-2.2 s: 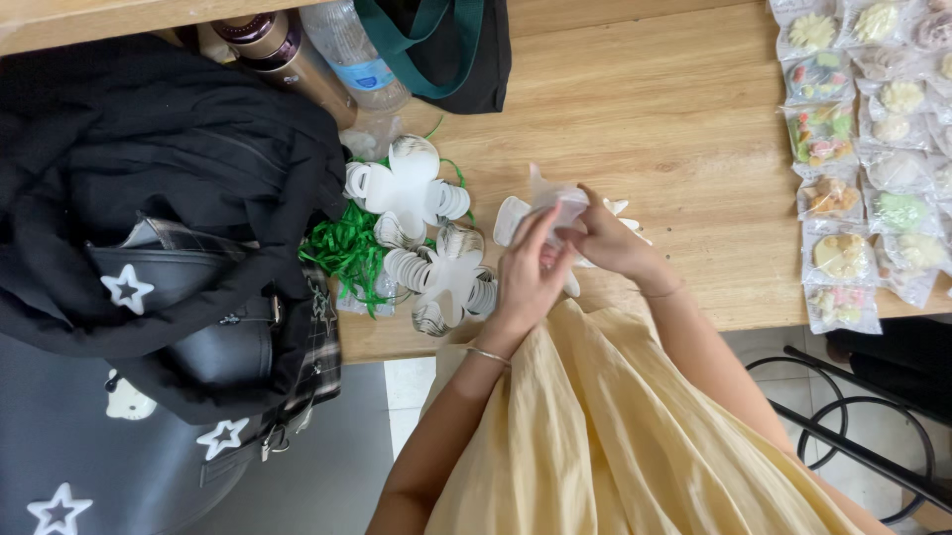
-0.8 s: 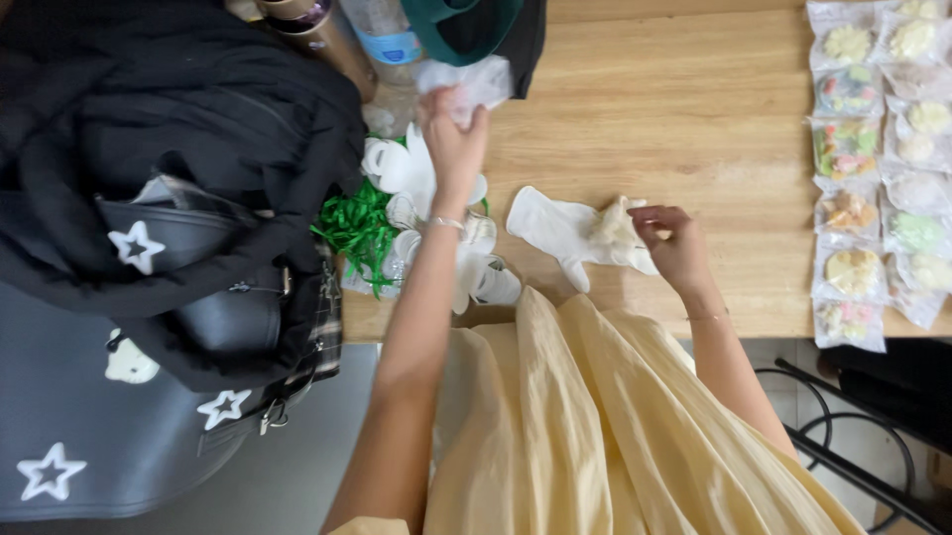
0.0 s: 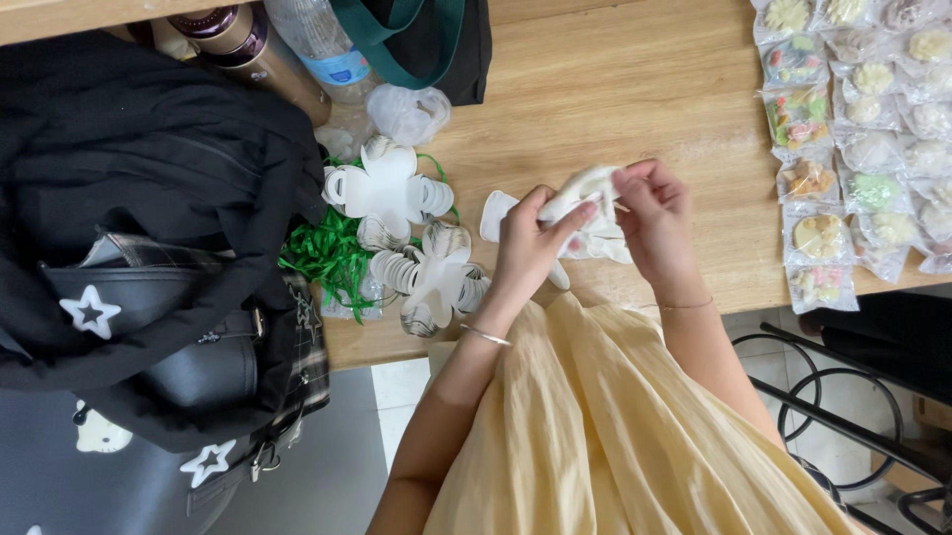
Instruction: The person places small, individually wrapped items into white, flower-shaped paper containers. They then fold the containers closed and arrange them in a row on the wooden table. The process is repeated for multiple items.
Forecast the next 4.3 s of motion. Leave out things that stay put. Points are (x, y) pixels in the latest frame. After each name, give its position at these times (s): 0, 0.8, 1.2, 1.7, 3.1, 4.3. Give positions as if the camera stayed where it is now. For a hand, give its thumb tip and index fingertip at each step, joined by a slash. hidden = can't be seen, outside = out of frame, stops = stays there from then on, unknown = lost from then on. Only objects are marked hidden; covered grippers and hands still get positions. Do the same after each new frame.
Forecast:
white glove: (586, 195) (526, 228) (535, 244) (553, 212) (507, 240) (535, 223)
left hand: (594, 206)/(574, 209) (486, 226)/(497, 197) (520, 217)/(537, 206) (578, 224)/(544, 169) (500, 216)/(488, 213) (490, 206)/(482, 200)
right hand: (625, 175)/(623, 181) (599, 199)/(603, 203) (543, 239)/(541, 228) (580, 218)/(583, 179) (554, 239)/(569, 233) (619, 185)/(631, 192)

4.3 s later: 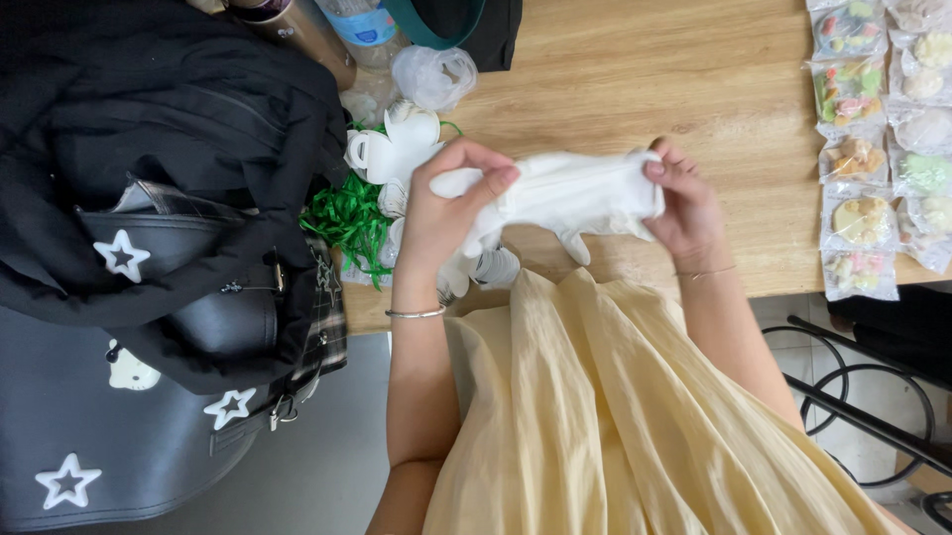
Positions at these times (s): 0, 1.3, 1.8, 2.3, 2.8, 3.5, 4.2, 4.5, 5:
white glove: (558, 193) (582, 185) (424, 66) (410, 73) (412, 81) (400, 91) stops
white glove: (583, 232) (574, 204) (428, 86) (407, 89) (417, 98) (405, 100) stops
white and green flower-shaped paper container: (438, 240) (438, 240) (438, 240) (438, 240) (438, 240) (438, 240) (473, 225) (494, 220) (840, 103)
left hand: (513, 175)/(505, 170) (587, 164)/(585, 152) (359, 42)/(345, 37) (349, 61)/(324, 43) (446, 98)/(427, 83) (440, 210)/(411, 174) (476, 261)/(453, 230) (486, 267)/(458, 223) (573, 192)/(557, 158)
right hand: (644, 161)/(655, 168) (615, 203)/(613, 192) (641, 194)/(633, 215) (592, 231)/(586, 234) (592, 240)/(585, 233) (578, 230)/(571, 218) (503, 280)/(505, 270) (496, 278)/(503, 269) (731, 117)/(725, 120)

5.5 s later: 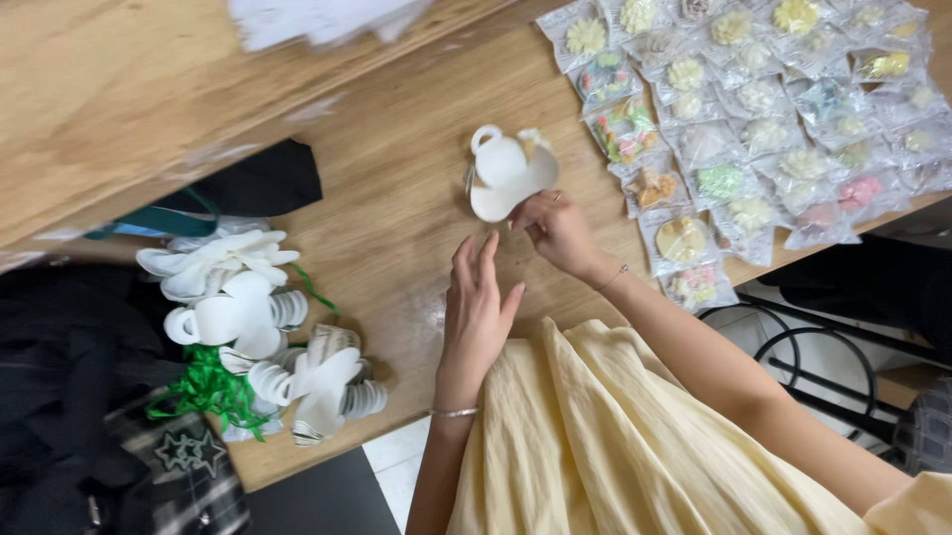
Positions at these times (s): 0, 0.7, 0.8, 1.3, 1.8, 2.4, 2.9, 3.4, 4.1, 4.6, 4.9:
white and green flower-shaped paper container: (509, 175) (522, 196) (518, 199) (508, 218) (509, 209) (518, 215) (577, 215) (574, 237) (590, 209) (579, 229) (573, 244)
wrapped cream-colored flower item: hidden hidden hidden hidden hidden outside outside outside (811, 20) (590, 230) (562, 232)
left hand: (521, 285)/(489, 232) (535, 221)/(531, 206) (521, 222)/(523, 204) (536, 242)/(525, 206) (530, 237)/(517, 205) (511, 231)/(464, 224) (564, 233)/(538, 237) (568, 260)/(546, 264) (576, 232)/(550, 232) (555, 253)/(535, 244) (549, 266)/(531, 253)
right hand: (526, 224)/(520, 227) (724, 211)/(718, 205) (738, 208)/(729, 203) (610, 263)/(601, 256) (597, 310)/(597, 295) (786, 171)/(778, 161) outside outside outside (623, 244)/(604, 215) (583, 243)/(571, 219)

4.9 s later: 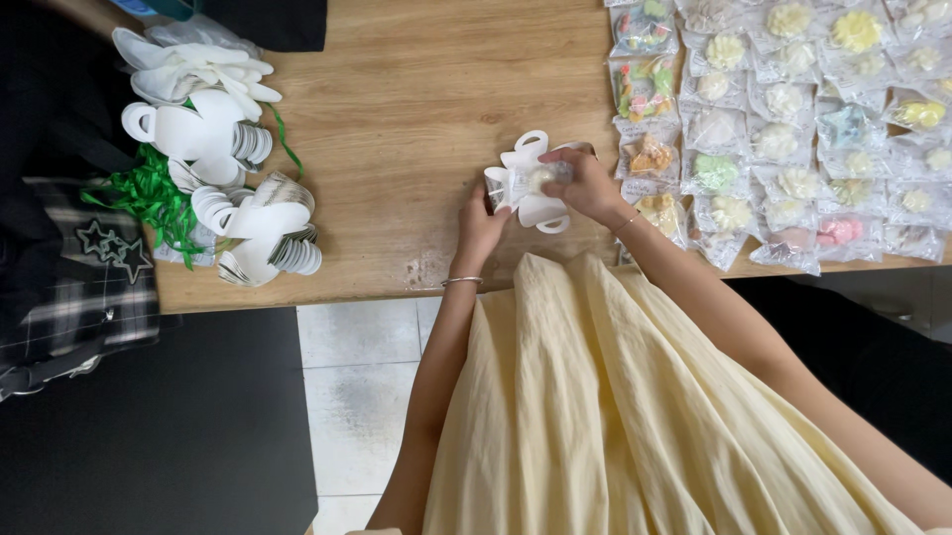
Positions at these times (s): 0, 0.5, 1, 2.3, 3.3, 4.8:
white and green flower-shaped paper container: (533, 184) (529, 191) (535, 192) (548, 159) (538, 138) (545, 155)
wrapped cream-colored flower item: (533, 181) (530, 185) (540, 183) (548, 164) hidden hidden
left hand: (508, 208)/(494, 191) (533, 214)/(476, 171) (533, 228)/(494, 194) (552, 173)/(517, 145) (544, 179)/(516, 129) (544, 155)/(539, 134)
right hand: (545, 190)/(541, 163) (539, 191)/(545, 151) (551, 182)/(554, 168) (600, 151)/(631, 119) (547, 174)/(551, 145) (559, 153)/(552, 141)

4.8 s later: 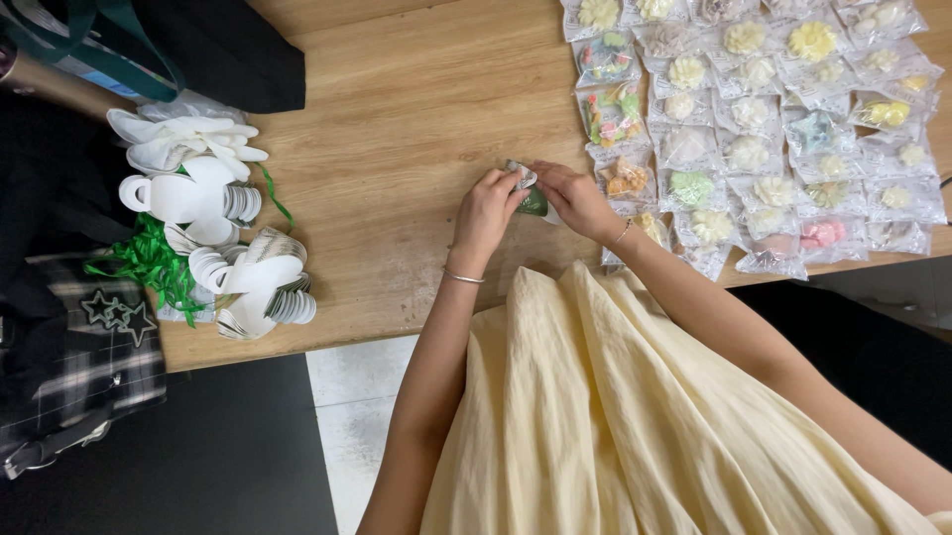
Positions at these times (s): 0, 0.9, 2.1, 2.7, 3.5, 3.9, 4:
white and green flower-shaped paper container: (528, 192) (540, 191) (527, 201) (522, 213) (401, 103) (340, 58) (343, 65)
left hand: (527, 192)/(521, 172) (529, 191)/(527, 180) (519, 209)/(516, 187) (534, 240)/(510, 198) (412, 117)/(395, 88) (347, 68)/(330, 35) (348, 64)/(330, 30)
right hand: (542, 188)/(534, 177) (549, 196)/(549, 183) (535, 207)/(532, 196) (520, 211)/(524, 202) (558, 210)/(553, 201) (584, 227)/(579, 214) (582, 230)/(576, 217)

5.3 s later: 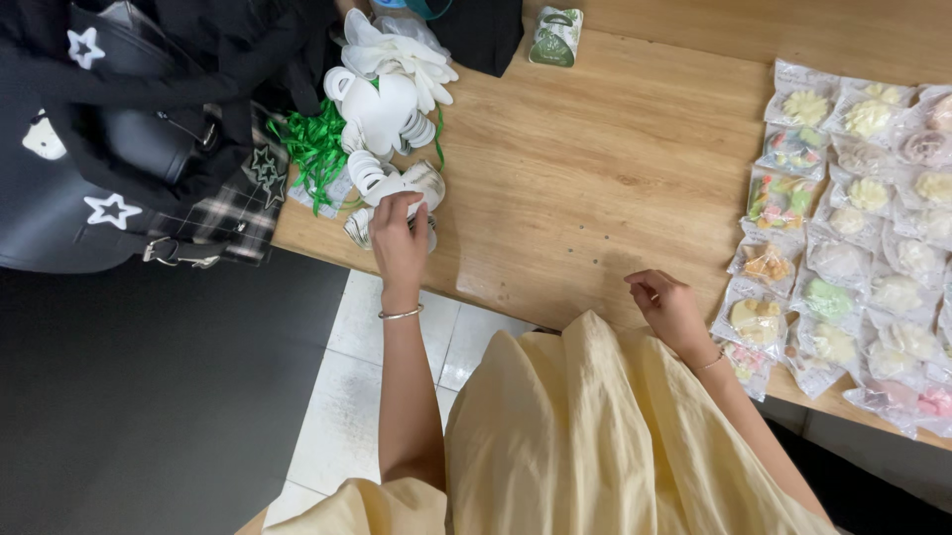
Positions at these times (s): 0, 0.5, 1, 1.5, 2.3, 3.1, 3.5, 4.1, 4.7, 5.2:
white and green flower-shaped paper container: (396, 201) (403, 192) (407, 184) (456, 108) (664, 233) (680, 229) stops
wrapped tan flower item: outside outside outside outside outside outside outside outside (756, 233) (692, 274)
left hand: (423, 205)/(419, 196) (419, 208)/(419, 208) (408, 200)/(400, 193) (486, 150)/(474, 150) (683, 296)/(681, 260) (683, 290)/(678, 269) (686, 293)/(681, 278) (833, 238)/(806, 195) (702, 256)/(706, 215) (658, 283)/(656, 254)
right hand: (634, 288)/(630, 278) (634, 292)/(630, 283) (635, 302)/(631, 295) (673, 312)/(668, 304) (805, 297)/(802, 286) outside outside outside (765, 259)/(810, 219) (667, 302)/(683, 250)

